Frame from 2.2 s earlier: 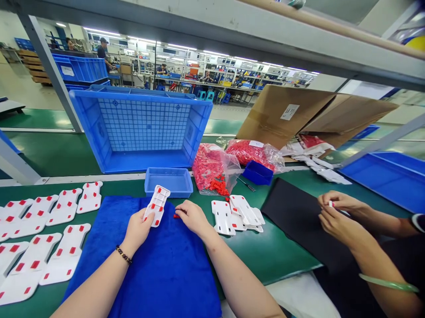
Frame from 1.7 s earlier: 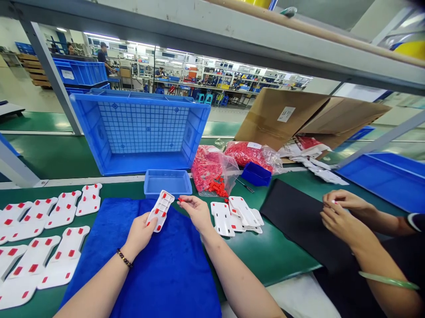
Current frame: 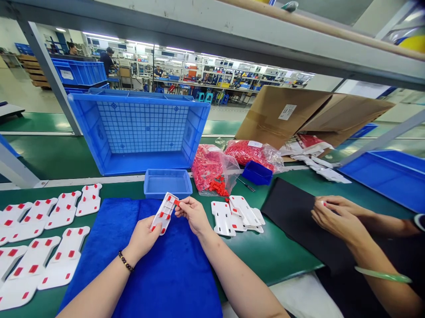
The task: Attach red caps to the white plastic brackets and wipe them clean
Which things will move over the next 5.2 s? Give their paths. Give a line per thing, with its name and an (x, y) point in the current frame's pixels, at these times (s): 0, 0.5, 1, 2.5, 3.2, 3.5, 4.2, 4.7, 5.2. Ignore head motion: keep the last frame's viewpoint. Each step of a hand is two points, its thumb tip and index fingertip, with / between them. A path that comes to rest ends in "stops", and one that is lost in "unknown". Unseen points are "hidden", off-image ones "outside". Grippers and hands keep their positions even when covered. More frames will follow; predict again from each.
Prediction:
white plastic bracket: (165, 213) (166, 216) (163, 214) (166, 239) (163, 239) (163, 239) (161, 230) (161, 229) (157, 238)
blue cloth: (149, 263) (149, 263) (149, 263) (149, 263) (149, 263) (149, 263) (149, 263) (139, 263) (133, 262)
left hand: (161, 224)/(166, 224) (162, 228)/(162, 238) (149, 221)/(160, 214) (166, 249)/(172, 232) (167, 247)/(172, 235) (166, 248)/(171, 232) (161, 237)/(167, 224) (161, 236)/(167, 223) (158, 244)/(161, 233)
right hand: (180, 202)/(181, 204) (178, 204)/(180, 207) (183, 206)/(181, 202) (178, 247)/(177, 237) (178, 249)/(177, 237) (178, 250)/(176, 236) (184, 224)/(178, 212) (180, 221)/(179, 223) (169, 231)/(163, 229)

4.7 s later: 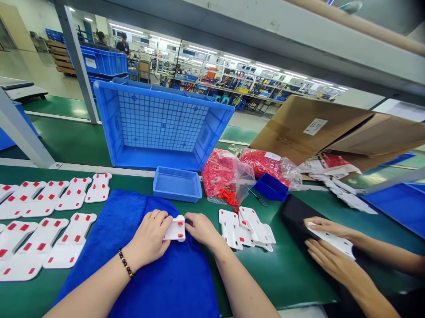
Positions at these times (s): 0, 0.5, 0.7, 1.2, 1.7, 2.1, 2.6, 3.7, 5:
white plastic bracket: (167, 228) (161, 236) (161, 236) (162, 235) (162, 234) (159, 235) (164, 227) (163, 225) (162, 212)
left hand: (166, 235)/(175, 222) (162, 242)/(165, 231) (163, 242)/(165, 232) (163, 244)/(165, 232) (164, 243)/(165, 231) (165, 244)/(164, 231) (164, 235)/(166, 224) (162, 233)/(167, 218) (162, 220)/(163, 205)
right hand: (186, 223)/(184, 224) (175, 230)/(169, 227) (171, 234)/(167, 234) (181, 218)/(178, 219) (182, 229)/(177, 226) (176, 239)/(164, 242) (190, 213)/(190, 211) (180, 213)/(184, 209) (178, 211)/(174, 207)

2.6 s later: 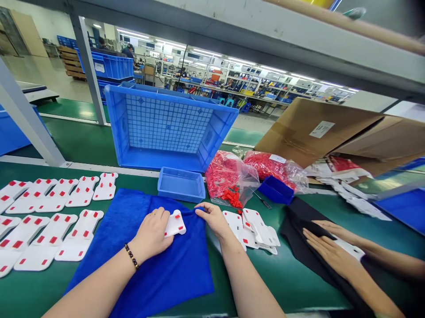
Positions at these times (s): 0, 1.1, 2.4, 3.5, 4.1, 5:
white plastic bracket: (169, 225) (170, 223) (172, 211) (175, 209) (173, 209) (198, 205)
blue cloth: (146, 253) (151, 249) (148, 247) (149, 246) (148, 246) (156, 210)
left hand: (168, 233)/(170, 222) (166, 230)/(171, 216) (167, 217)/(168, 203) (169, 214)/(167, 198) (167, 221)/(167, 199) (171, 212)/(170, 202)
right hand: (194, 212)/(194, 210) (184, 211)/(188, 208) (183, 210)/(178, 206) (188, 206)/(184, 207) (180, 217)/(177, 215) (180, 209)/(180, 201)

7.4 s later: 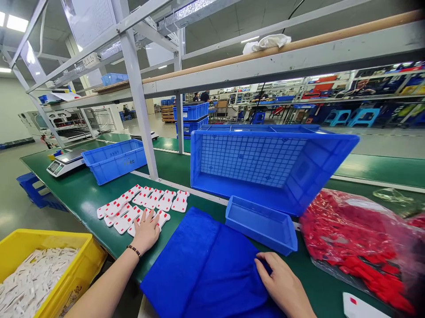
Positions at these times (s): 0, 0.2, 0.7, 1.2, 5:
blue cloth: (211, 274) (211, 274) (211, 274) (211, 274) (198, 251)
white plastic bracket: (156, 225) (148, 221) (141, 213) stops
white plastic bracket: (138, 222) (133, 218) (129, 211) stops
white plastic bracket: (127, 219) (121, 216) (115, 209) (115, 209) hidden
white plastic bracket: (181, 201) (181, 201) (181, 201) (174, 195) (158, 187)
white plastic bracket: (166, 201) (166, 201) (167, 198) (160, 197) (145, 186)
white plastic bracket: (153, 198) (153, 198) (153, 195) (148, 193) (136, 185)
left hand: (156, 225)/(160, 217) (150, 220)/(152, 211) (170, 208)/(169, 197) (180, 201)/(183, 198) (198, 267)/(209, 245)
right hand: (257, 259)/(256, 257) (257, 259)/(256, 258) (253, 257)/(252, 256) (255, 255)/(254, 254) (266, 256)/(261, 248)

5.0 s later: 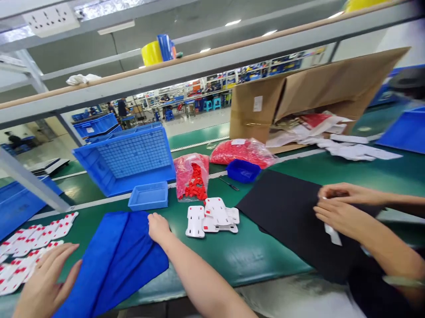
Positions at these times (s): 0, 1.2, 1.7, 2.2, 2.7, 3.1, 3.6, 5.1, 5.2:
blue cloth: (118, 256) (115, 238) stops
white plastic bracket: (195, 221) (193, 220) (188, 219) (144, 231) (141, 229) (141, 228) (141, 226) (139, 229) (139, 229)
small red cap: hidden hidden hidden hidden (191, 193) (162, 204) (158, 206) (155, 209) (152, 210)
left hand: (77, 271)/(79, 248) (89, 267)/(91, 249) (128, 219)/(138, 225) (131, 233)/(142, 224) (134, 227)/(143, 219) (135, 226)/(140, 218) (135, 225)/(141, 216) (130, 230)/(137, 216) unknown
right hand: (151, 225)/(150, 221) (174, 227)/(181, 220) (181, 228)/(181, 213) (174, 194)/(178, 195) (191, 195)/(194, 192) (164, 206)/(162, 200) (159, 209)/(156, 207) (157, 211)/(154, 210) (154, 213)/(152, 212)

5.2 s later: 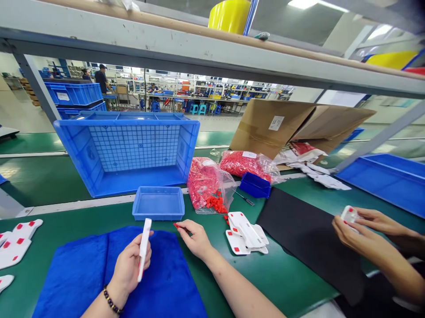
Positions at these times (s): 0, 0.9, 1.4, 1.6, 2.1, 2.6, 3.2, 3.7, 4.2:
white plastic bracket: (150, 250) (146, 249) (147, 250) (146, 252) (146, 254) (140, 250) (141, 250) stops
small red cap: (176, 225) (170, 241) (169, 240) (167, 243) (174, 201) (171, 199) (167, 197) (169, 208) (168, 230)
right hand: (180, 229)/(175, 227) (176, 244)/(168, 242) (173, 246)/(167, 244) (171, 246)/(166, 244) (176, 204)/(173, 203) (170, 205)/(170, 202) (168, 199)/(169, 199) (171, 211)/(169, 211) (172, 231)/(172, 234)

